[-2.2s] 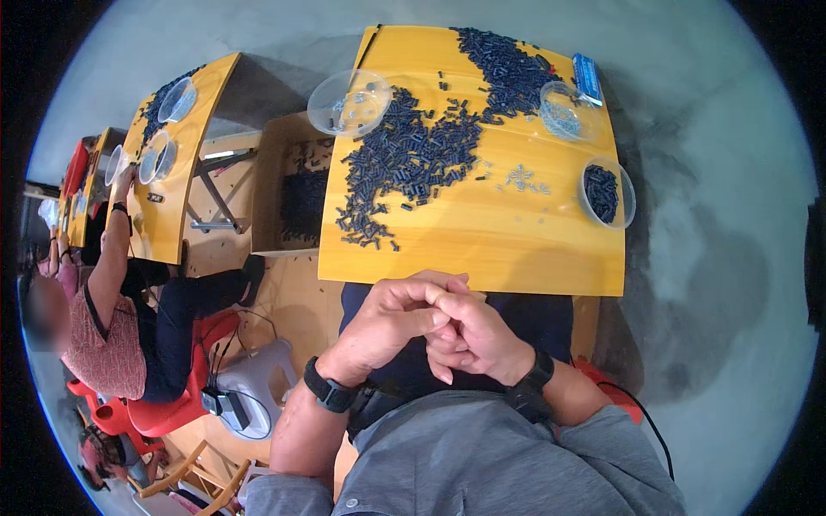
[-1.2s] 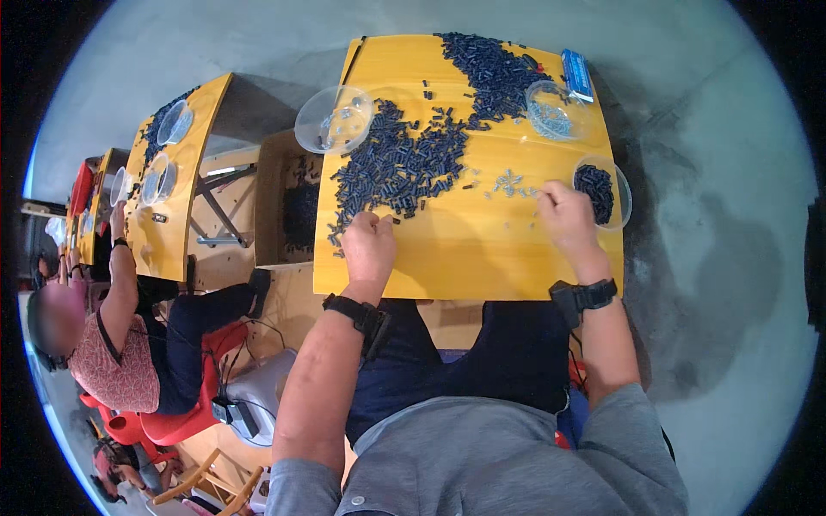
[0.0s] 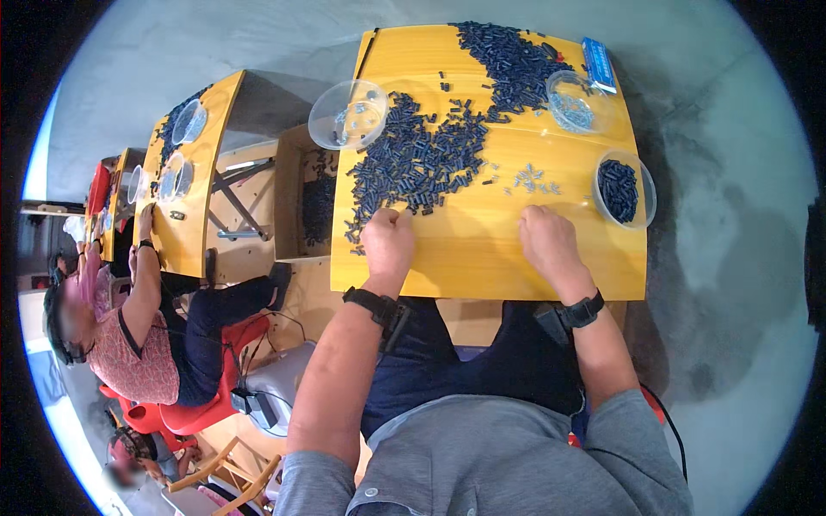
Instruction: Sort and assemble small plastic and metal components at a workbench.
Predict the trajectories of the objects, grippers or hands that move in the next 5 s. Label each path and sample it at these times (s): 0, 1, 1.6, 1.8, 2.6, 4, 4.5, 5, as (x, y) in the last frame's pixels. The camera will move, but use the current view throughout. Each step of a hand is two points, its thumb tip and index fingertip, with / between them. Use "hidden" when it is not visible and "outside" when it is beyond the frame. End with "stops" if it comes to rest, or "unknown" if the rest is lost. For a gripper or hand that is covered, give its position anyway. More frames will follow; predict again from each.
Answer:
short dark blue plastic cap: hidden hidden (439, 240) (438, 256) (439, 300) (450, 310) stops
small silver metal insert: hidden hidden (509, 239) (505, 248) (468, 296) (455, 315) (451, 319) (447, 317)
left hand: (401, 218)/(398, 219) (419, 211)/(415, 211) (441, 249)/(437, 235) (441, 266)/(438, 247) (421, 298)/(434, 296) (446, 318)/(454, 307) (446, 319)/(455, 314) (443, 319)/(451, 315)
right hand: (527, 221)/(532, 224) (519, 227)/(515, 225) (520, 243)/(511, 238) (517, 253)/(507, 248) (481, 296)/(472, 294) (464, 315)/(460, 313) stops

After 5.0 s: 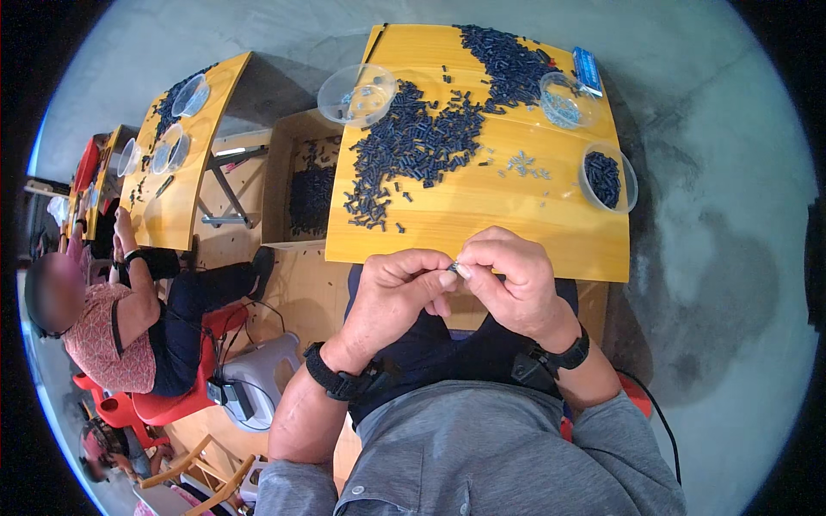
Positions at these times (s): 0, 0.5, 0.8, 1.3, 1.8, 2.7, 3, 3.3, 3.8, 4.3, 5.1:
short dark blue plastic cap: (452, 267) (454, 272) (465, 285) (461, 284) (452, 276) (437, 260) (430, 250) (431, 251) (432, 252) (432, 253) (434, 261)
small silver metal insert: (456, 266) (457, 270) (468, 285) hidden hidden (438, 258) (432, 250) (433, 249) hidden hidden hidden
dark blue plastic sleeve: (407, 196) (407, 196) (407, 196) (407, 196) hidden hidden hidden (441, 232) (436, 246) (434, 246) (433, 253)
left hand: (448, 274)/(456, 271) (452, 278)/(458, 278) (461, 290)/(465, 289) (457, 290)/(463, 288) (449, 283)/(453, 280) (434, 267)/(438, 262) (428, 259)/(434, 253) (425, 259)/(432, 251) (428, 260)/(436, 254) (425, 262)/(433, 255) (426, 264)/(435, 266)
right hand: (467, 266)/(465, 260) (470, 277)/(462, 270) (458, 236)/(454, 234) (418, 206)/(420, 204) (399, 213)/(401, 214) (410, 189)/(414, 190) (433, 194)/(429, 199) (454, 229)/(450, 238) (449, 237)/(444, 249) (447, 242)/(442, 249) (446, 253)/(444, 261)

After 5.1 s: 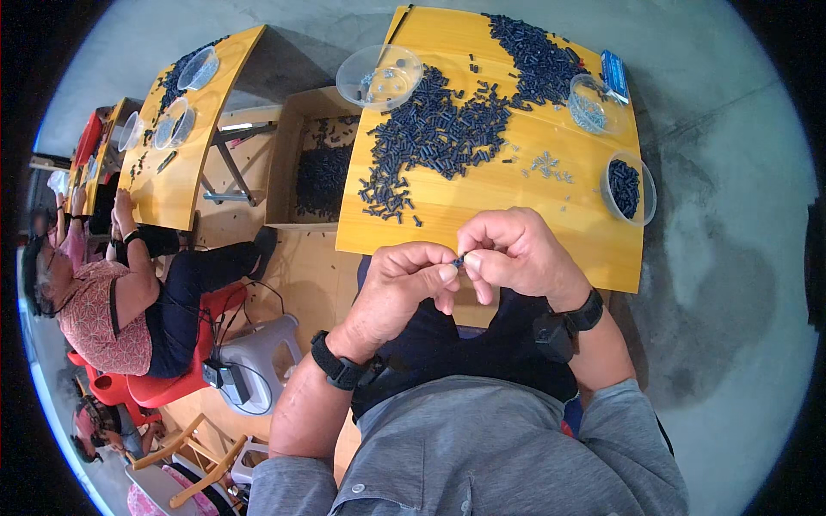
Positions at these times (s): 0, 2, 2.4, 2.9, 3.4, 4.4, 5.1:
left hand: (450, 266)/(458, 269) (453, 270)/(458, 271) (456, 276)/(458, 278) (458, 276)/(461, 280) (461, 279)/(469, 274) (464, 292)/(473, 287) (454, 294)/(463, 292)
right hand: (473, 258)/(470, 266) (466, 246)/(462, 260) (464, 259)/(461, 269) (469, 251)/(469, 259) (486, 236)/(464, 290) (459, 262)/(479, 310) (452, 267)/(466, 311)

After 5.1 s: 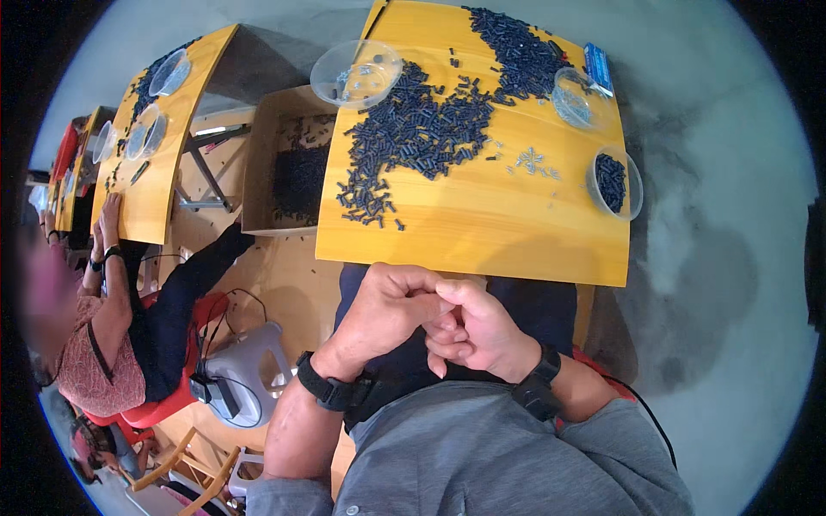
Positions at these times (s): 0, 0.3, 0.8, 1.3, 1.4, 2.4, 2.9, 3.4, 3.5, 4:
short dark blue plastic cap: hidden (443, 272) (449, 278) (449, 278) (447, 283) (449, 284) (451, 281) (451, 279) (454, 282) (461, 279)
dark blue plastic sleeve: hidden (445, 266) (453, 279) (454, 281) (451, 275) (454, 274) (453, 277) (455, 274) (458, 276) (466, 270)
left hand: (445, 302)/(454, 300) (445, 280)/(449, 286) (450, 284)/(452, 285) (450, 286)/(452, 286) (450, 291)/(453, 285) (451, 292)/(454, 282) (454, 290)/(455, 288) (451, 290)/(451, 282) (455, 292)/(453, 284) (457, 308)/(466, 272)
right hand: (443, 274)/(458, 319) (460, 252)/(454, 295) (458, 272)/(452, 272) (456, 271)/(457, 270) (461, 266)/(459, 265) (464, 260)/(459, 267) (460, 267)/(457, 273) (462, 258)/(464, 288) (462, 253)/(460, 300) (474, 231)/(467, 291)

